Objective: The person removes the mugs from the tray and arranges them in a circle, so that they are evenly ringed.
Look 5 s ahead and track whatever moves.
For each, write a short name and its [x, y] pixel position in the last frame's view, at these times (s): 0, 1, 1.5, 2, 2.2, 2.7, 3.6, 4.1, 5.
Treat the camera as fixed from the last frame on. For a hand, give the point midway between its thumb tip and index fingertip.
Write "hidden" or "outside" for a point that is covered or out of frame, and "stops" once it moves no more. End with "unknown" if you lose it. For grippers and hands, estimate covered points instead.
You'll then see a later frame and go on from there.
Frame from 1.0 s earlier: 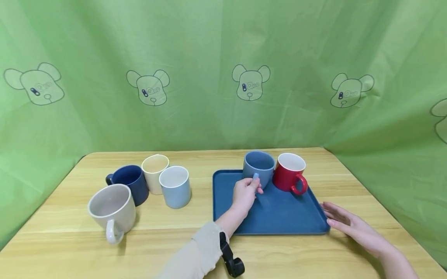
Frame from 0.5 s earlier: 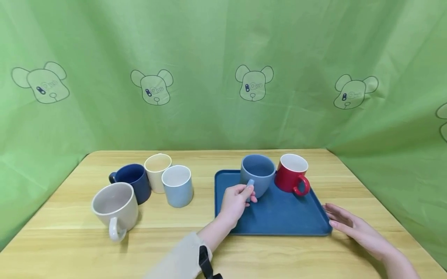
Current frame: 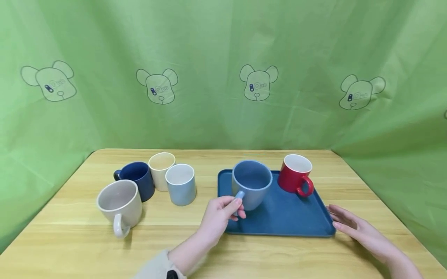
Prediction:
medium blue mug: [251, 184] [190, 211] [183, 207] stops
left hand: [254, 203] [194, 236] [189, 231] [187, 228] [187, 227] [186, 225] [281, 212] [306, 196] [323, 188]

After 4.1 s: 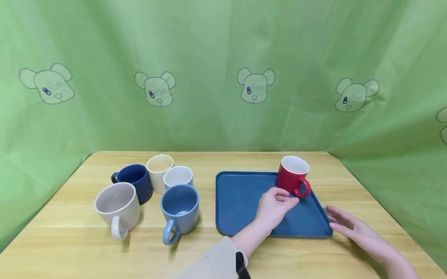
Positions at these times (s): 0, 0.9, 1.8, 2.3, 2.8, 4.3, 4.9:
red mug with white interior: [293, 175] [292, 174] [294, 179] [291, 179] [287, 175] [158, 168] [132, 194]
left hand: [303, 197] [319, 189] [313, 190] [304, 190] [299, 187] [164, 191] [135, 222]

